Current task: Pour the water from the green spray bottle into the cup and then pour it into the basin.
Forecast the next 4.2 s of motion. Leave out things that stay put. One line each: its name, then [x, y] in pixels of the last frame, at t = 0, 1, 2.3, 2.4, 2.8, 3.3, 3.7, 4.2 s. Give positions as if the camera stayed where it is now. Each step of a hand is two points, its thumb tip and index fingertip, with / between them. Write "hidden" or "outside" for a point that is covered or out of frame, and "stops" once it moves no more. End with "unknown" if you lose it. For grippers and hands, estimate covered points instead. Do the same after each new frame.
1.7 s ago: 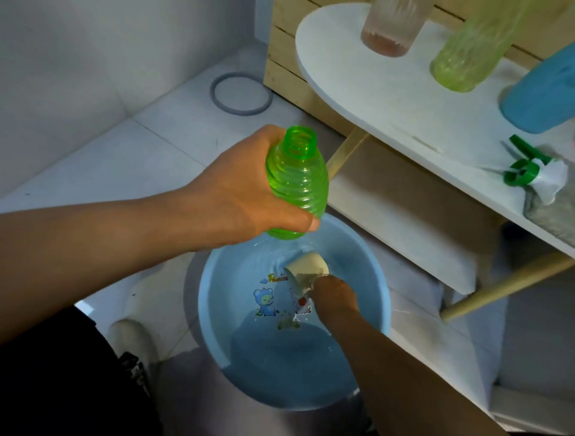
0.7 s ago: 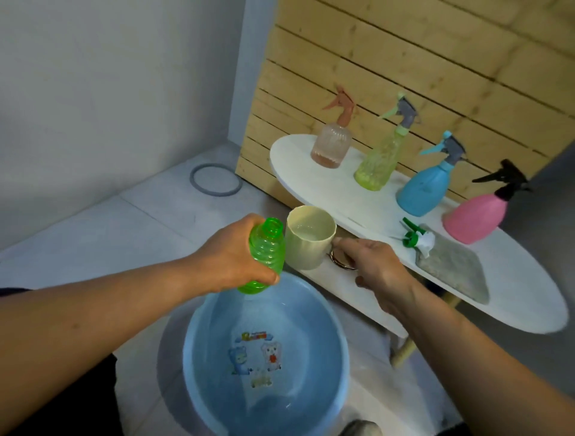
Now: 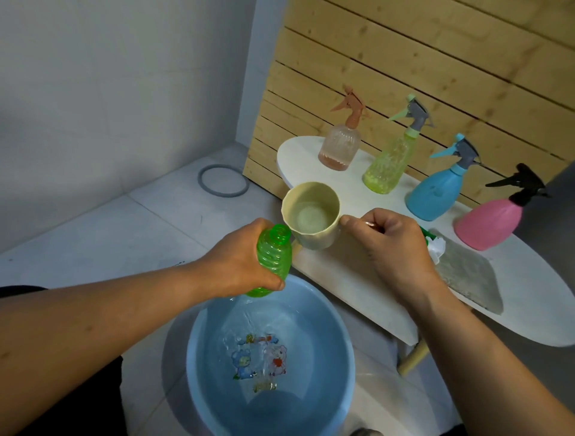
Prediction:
right hand: [345, 214]/[366, 241] [343, 211]/[362, 235] [342, 213]/[361, 234] [341, 213]/[362, 234] [339, 213]/[359, 234] [338, 214]/[357, 232] stops

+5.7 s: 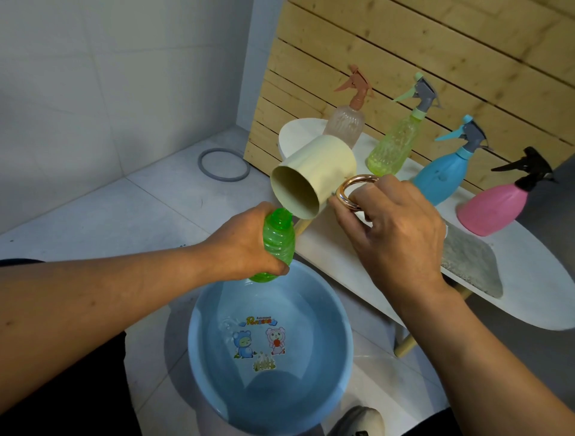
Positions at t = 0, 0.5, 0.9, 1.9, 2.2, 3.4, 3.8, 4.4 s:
cream mug with gold ring handle: [314, 177] [319, 173] [308, 271] [286, 289] [313, 246] [323, 194] stops
left hand: [291, 272]/[288, 218] [294, 269]/[288, 215] [303, 271]/[298, 222] [288, 266]/[284, 218] [282, 267]/[278, 219] [296, 272]/[291, 217] stops
right hand: [341, 193]/[358, 206] [354, 185]/[366, 215] [319, 269]/[318, 282] [303, 291]/[313, 301] [335, 246]/[346, 264] [358, 192]/[375, 223] [356, 192]/[376, 219] [357, 192]/[380, 220]

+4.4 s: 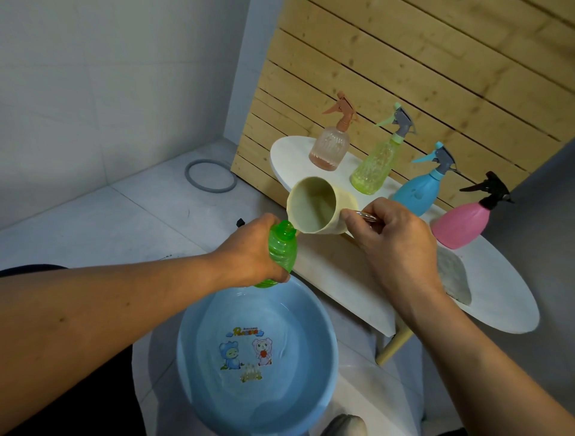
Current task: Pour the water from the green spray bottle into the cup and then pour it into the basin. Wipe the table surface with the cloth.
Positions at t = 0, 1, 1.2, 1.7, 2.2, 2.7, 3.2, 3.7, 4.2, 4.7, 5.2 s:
green ribbed spray bottle: [281, 253] [282, 252] [282, 252] [281, 244] [278, 246] [291, 245] [291, 217] [288, 216] [290, 220] [300, 219] [345, 200]
cream mug with gold ring handle: [320, 206] [319, 204] [319, 205] [302, 275] [308, 278] [325, 229] [313, 157] [303, 161] stops
left hand: [292, 280]/[286, 228] [292, 281]/[286, 230] [292, 280]/[287, 229] [295, 270]/[287, 223] [294, 272]/[286, 225] [303, 270]/[294, 220] [309, 243]/[301, 191] [305, 240]/[298, 194] [307, 244]/[299, 197] [314, 242]/[309, 196] [360, 222]/[351, 175]
right hand: [349, 208]/[368, 233] [345, 207]/[365, 230] [351, 207]/[364, 235] [319, 280]/[319, 298] [339, 318]/[332, 319] [359, 243]/[348, 246] [346, 160]/[335, 172] [332, 165]/[322, 176] [329, 164]/[320, 175] [372, 175]/[371, 192] [410, 220]/[426, 238]

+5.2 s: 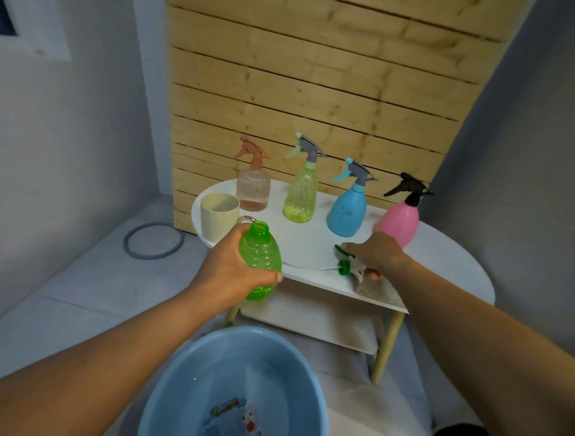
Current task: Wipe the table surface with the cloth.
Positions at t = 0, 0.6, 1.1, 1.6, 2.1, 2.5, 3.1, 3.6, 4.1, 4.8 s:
green ribbed spray bottle: [261, 260] [271, 261] [258, 279] [251, 279] [266, 268] [304, 251] [326, 239] [322, 246] stops
white and green trigger spray head: [353, 265] [350, 259] [356, 182] [281, 138] [249, 206] [304, 196] [327, 196] [331, 200] [331, 199] [325, 199]
left hand: [281, 278]/[261, 230] [291, 279]/[272, 235] [275, 298]/[254, 255] [271, 298]/[250, 251] [288, 287]/[266, 238] [324, 267]/[306, 225] [342, 253]/[333, 222] [334, 264]/[328, 227] [339, 263]/[322, 225] [339, 260]/[322, 222]
right hand: [344, 244]/[363, 258] [336, 257]/[353, 259] [334, 185]/[362, 178] [262, 164]/[283, 116] [236, 236]/[245, 179] [303, 226]/[303, 201] [327, 220]/[325, 195] [327, 225]/[336, 198] [318, 221]/[337, 191] [317, 219]/[335, 195]

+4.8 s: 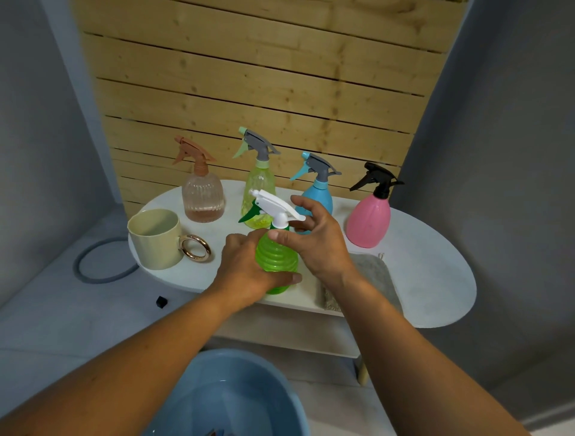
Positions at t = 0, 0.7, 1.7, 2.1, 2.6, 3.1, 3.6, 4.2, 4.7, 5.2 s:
green ribbed spray bottle: [276, 260] [273, 261] [275, 261] [274, 259] [274, 256] [338, 227] [414, 219] [411, 235] [414, 235] [417, 235]
white and green trigger spray head: [275, 209] [272, 213] [275, 215] [278, 216] [275, 211] [354, 166] [442, 166] [438, 190] [440, 193] [444, 192]
left hand: [300, 277]/[279, 232] [280, 279]/[279, 239] [290, 282]/[277, 236] [292, 277]/[272, 236] [293, 282]/[286, 241] [368, 252]/[342, 207] [431, 241]/[425, 214] [421, 253]/[428, 226] [423, 253]/[436, 228] [420, 256]/[418, 222]
right hand: [268, 233]/[289, 200] [267, 232]/[279, 222] [266, 235]/[288, 229] [270, 232]/[291, 234] [270, 228]/[274, 224] [344, 184]/[355, 188] [432, 182]/[435, 192] [434, 199]/[428, 200] [434, 200]/[431, 199] [431, 207]/[439, 204]

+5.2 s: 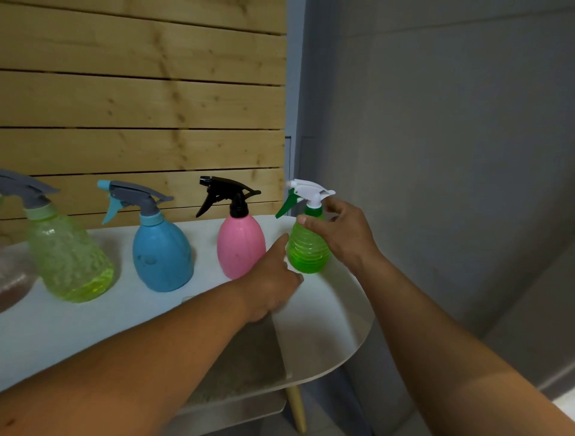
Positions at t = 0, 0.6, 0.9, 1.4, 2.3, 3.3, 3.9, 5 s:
grey cloth: [240, 358] [240, 358] [240, 358] [230, 343] [147, 359] outside [28, 416] [18, 373]
left hand: [303, 277]/[295, 233] [151, 313]/[165, 246] outside/[45, 292] outside outside outside outside outside
right hand: [295, 216]/[310, 207] [192, 298]/[184, 287] [184, 359]/[183, 343] [185, 350]/[213, 313] [102, 360]/[128, 315] outside outside outside

